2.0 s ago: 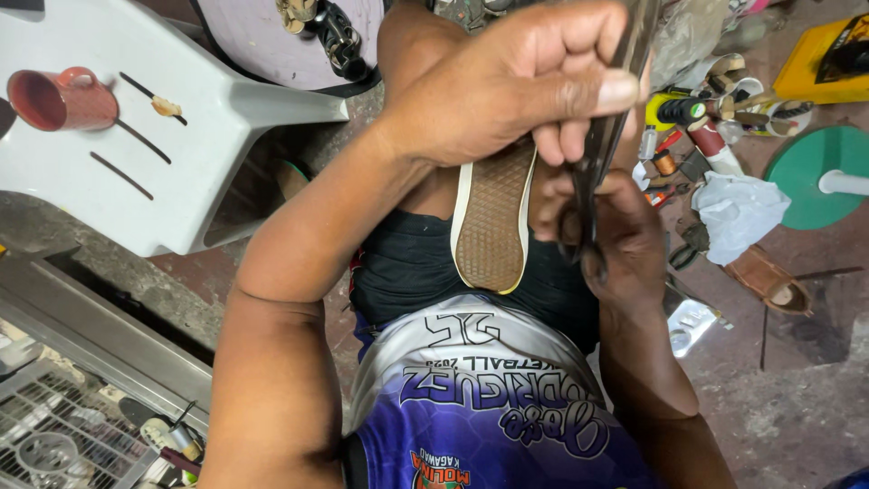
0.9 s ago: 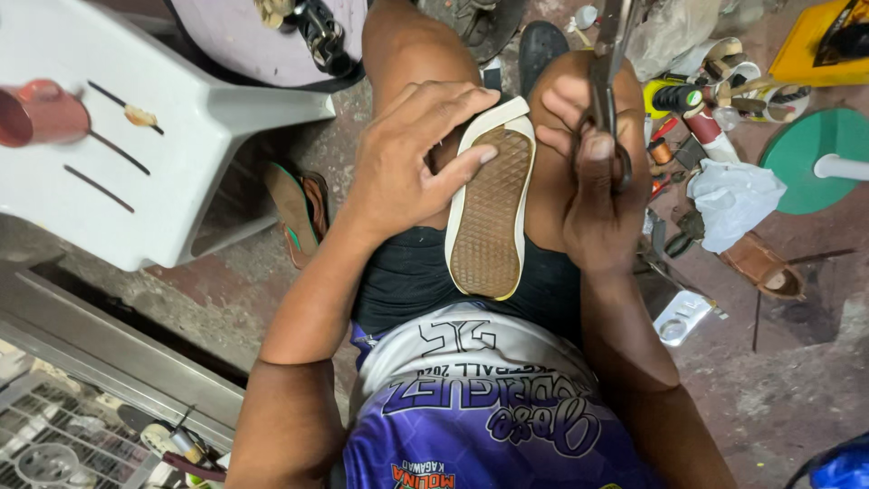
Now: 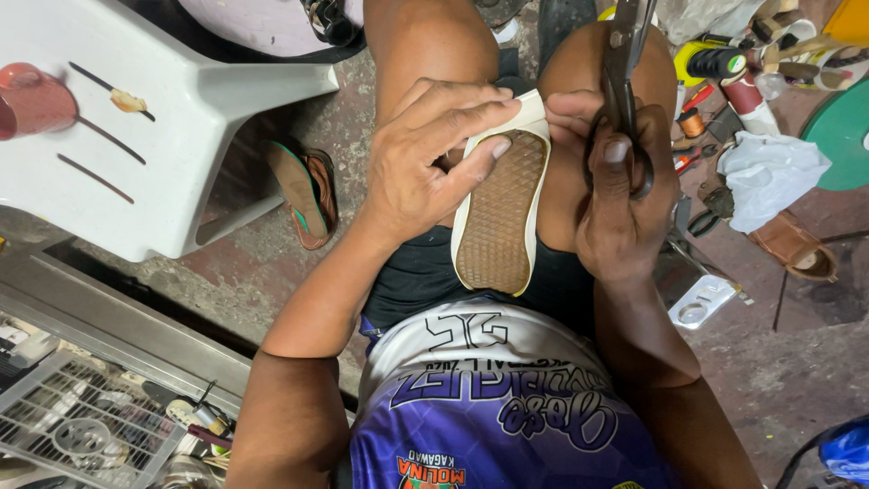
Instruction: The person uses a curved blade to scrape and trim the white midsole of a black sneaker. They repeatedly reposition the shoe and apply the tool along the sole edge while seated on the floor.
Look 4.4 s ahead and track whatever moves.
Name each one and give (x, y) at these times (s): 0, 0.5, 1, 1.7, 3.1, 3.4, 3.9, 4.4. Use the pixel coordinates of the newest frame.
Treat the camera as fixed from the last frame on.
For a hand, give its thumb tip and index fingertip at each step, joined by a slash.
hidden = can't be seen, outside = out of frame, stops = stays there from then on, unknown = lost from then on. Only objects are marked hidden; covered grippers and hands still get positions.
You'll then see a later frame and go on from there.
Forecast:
black sneaker with white midsole: (500, 196) (509, 191) (512, 156) (512, 156) (534, 117) (520, 125) (513, 129) (520, 115)
large metal scissors: (622, 84) (725, 96) (760, 112) (615, 160) hidden hidden hidden hidden
curved-blade knife: hidden hidden hidden hidden (840, 229) (749, 335) (686, 331) (667, 305)
left hand: (501, 146)/(508, 106) (507, 143)/(518, 73) (523, 28)/outside (539, 13)/outside (583, 227)/(593, 157) (579, 241)/(592, 192) (573, 243)/(576, 191) (569, 234)/(565, 130)
right hand: (619, 135)/(588, 131) (739, 157)/(686, 149) (756, 174)/(722, 188) (609, 182)/(607, 185) outside/(843, 211) (713, 309)/(765, 300) (645, 317)/(686, 309) (611, 274)/(658, 254)

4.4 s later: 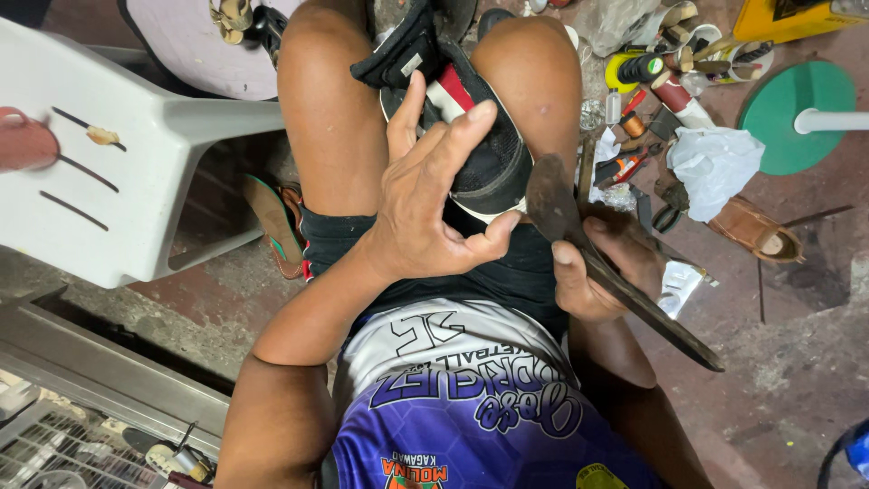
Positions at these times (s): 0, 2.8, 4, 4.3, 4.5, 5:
black sneaker with white midsole: (462, 115) (442, 44) (463, 62) (464, 52) (451, 60) (454, 51)
curved-blade knife: (611, 272) outside (602, 152) (605, 148) (599, 143) (594, 153)
left hand: (512, 213)/(481, 112) (460, 6)/outside (486, 106)/outside (484, 100)/outside (480, 110)/outside (479, 87)/outside
right hand: (559, 250)/(598, 226) outside (533, 128)/(546, 71) (541, 119)/(556, 61) (528, 114)/(534, 56) (532, 107)/(542, 46)

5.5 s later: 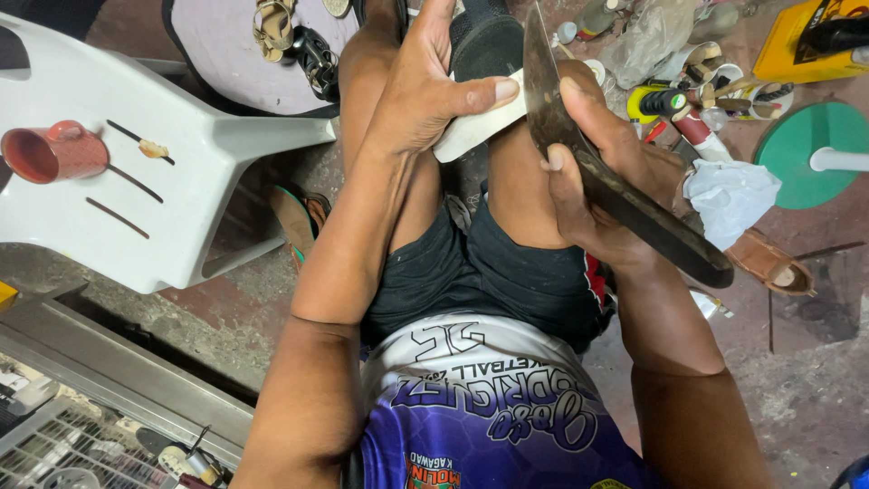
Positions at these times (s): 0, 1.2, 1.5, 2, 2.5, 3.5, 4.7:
black sneaker with white midsole: (485, 65) (498, 79) (498, 82) (495, 82) (493, 79) (488, 81) (415, 86)
curved-blade knife: (604, 179) (626, 164) (629, 148) (624, 172) (607, 183) (777, 237) (572, 169)
left hand: (508, 99)/outside (524, 138)/(520, 4) (526, 142)/(516, 4) (525, 141)/(508, 3) (514, 124)/(505, 4) (498, 141)/(479, 11) (399, 161)/(356, 5)
right hand: (557, 144)/(579, 97) (565, 122)/(580, 78) (565, 113)/(580, 64) (566, 133)/(574, 87) (561, 145)/(582, 95) (714, 174)/(723, 125) (538, 195)/(531, 179)

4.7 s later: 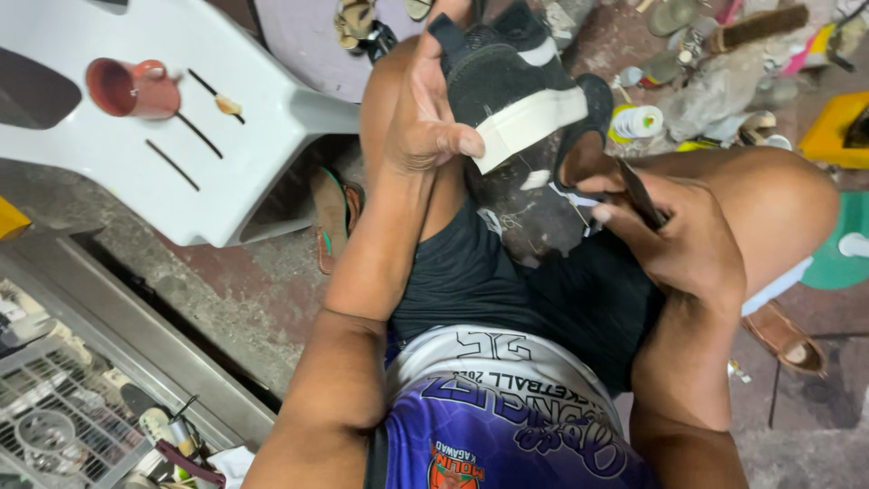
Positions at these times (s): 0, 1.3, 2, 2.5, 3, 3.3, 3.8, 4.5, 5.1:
black sneaker with white midsole: (513, 88) (559, 98) (553, 106) (560, 92) (552, 94) (561, 89) (566, 116) (568, 139) (565, 127)
curved-blade knife: (641, 197) (836, 293) (797, 324) (746, 238) (698, 182) (700, 176) outside (736, 264) (669, 268)
left hand: (483, 156)/(475, 2) (579, 204)/(584, 45) (602, 218)/(642, 154) (614, 213)/(628, 203) (620, 216)/(616, 181) (610, 219)/(609, 162) (556, 174)/(549, 42) (553, 198)/(579, 67) (569, 205)/(584, 70)
right hand: (601, 215)/(597, 199) outside (716, 300)/(769, 272) (677, 228)/(671, 202) (614, 206)/(630, 182) (615, 201)/(630, 182) outside/(863, 255) (693, 237)/(723, 202) (635, 234)/(657, 218)

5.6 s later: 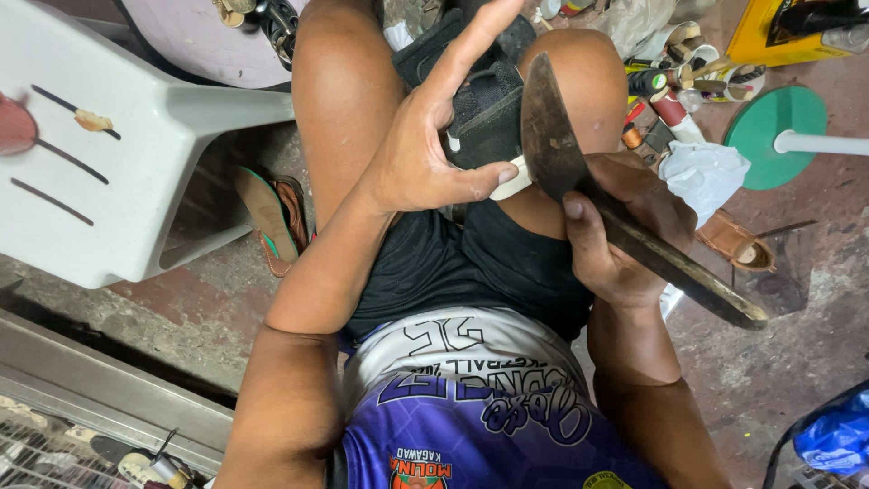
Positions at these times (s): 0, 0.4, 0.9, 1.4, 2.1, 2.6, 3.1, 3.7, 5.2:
black sneaker with white midsole: (482, 106) (481, 102) (482, 103) (482, 98) (490, 96) (490, 92) (499, 92) (498, 91) (501, 81)
curved-blade knife: (618, 224) (619, 219) (618, 212) (607, 224) (602, 228) (598, 234) (610, 231) (614, 216) (602, 225)
left hand: (507, 178)/(502, 19) (506, 171)/(498, 21) (503, 170)/(495, 24) (510, 172)/(489, 19) (513, 164)/(479, 26) (508, 155)/(484, 10) (516, 162)/(500, 14) (520, 164)/(505, 16) (517, 142)/outside
right hand: (570, 193)/(591, 170) (566, 181)/(589, 166) (564, 177)/(579, 155) (555, 180)/(578, 164) (566, 191)/(582, 182) (566, 202)/(579, 191) (571, 195)/(579, 179) (572, 175)/(583, 163) (571, 188)/(573, 176)

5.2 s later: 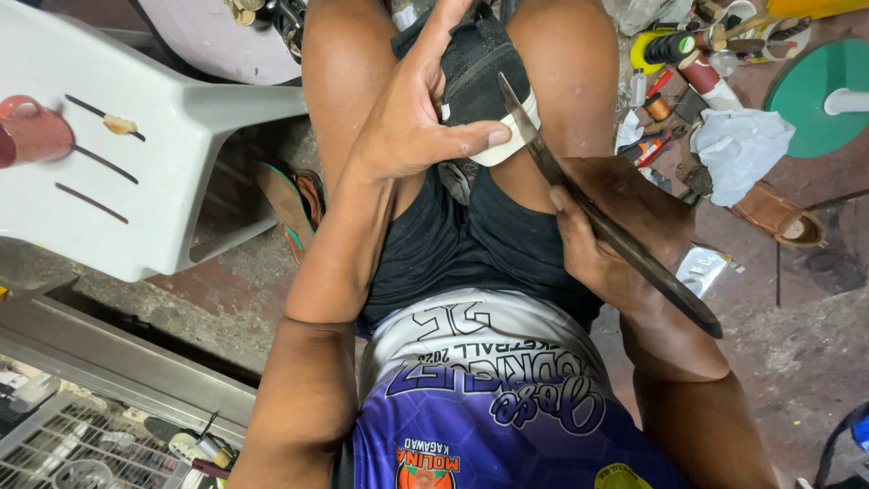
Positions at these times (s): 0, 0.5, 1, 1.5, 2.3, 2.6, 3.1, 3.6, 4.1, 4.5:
black sneaker with white midsole: (485, 75) (487, 72) (487, 77) (431, 86) (444, 83) (441, 84) (448, 66) (449, 62) (456, 48) (463, 41)
curved-blade knife: (597, 220) (618, 216) (703, 233) (581, 189) (554, 143) (694, 111) (578, 130) (579, 126) (554, 121) (558, 115)
left hand: (506, 137)/outside (503, 138)/outside (485, 136)/outside (461, 151)/(388, 5) (479, 150)/(418, 28) (466, 165)/(399, 29) (479, 164)/(415, 33) (482, 152)/(417, 30) (478, 119)/(441, 15) (479, 110)/(451, 21)
right hand: (562, 183)/(564, 170) (571, 177)/(584, 160) (660, 188)/(668, 163) (510, 152)/(508, 123) (507, 123)/(527, 125) (639, 98)/(638, 85) (507, 158)/(522, 124) (508, 144)/(522, 127) (490, 138)/(512, 126) (491, 131)/(514, 122)

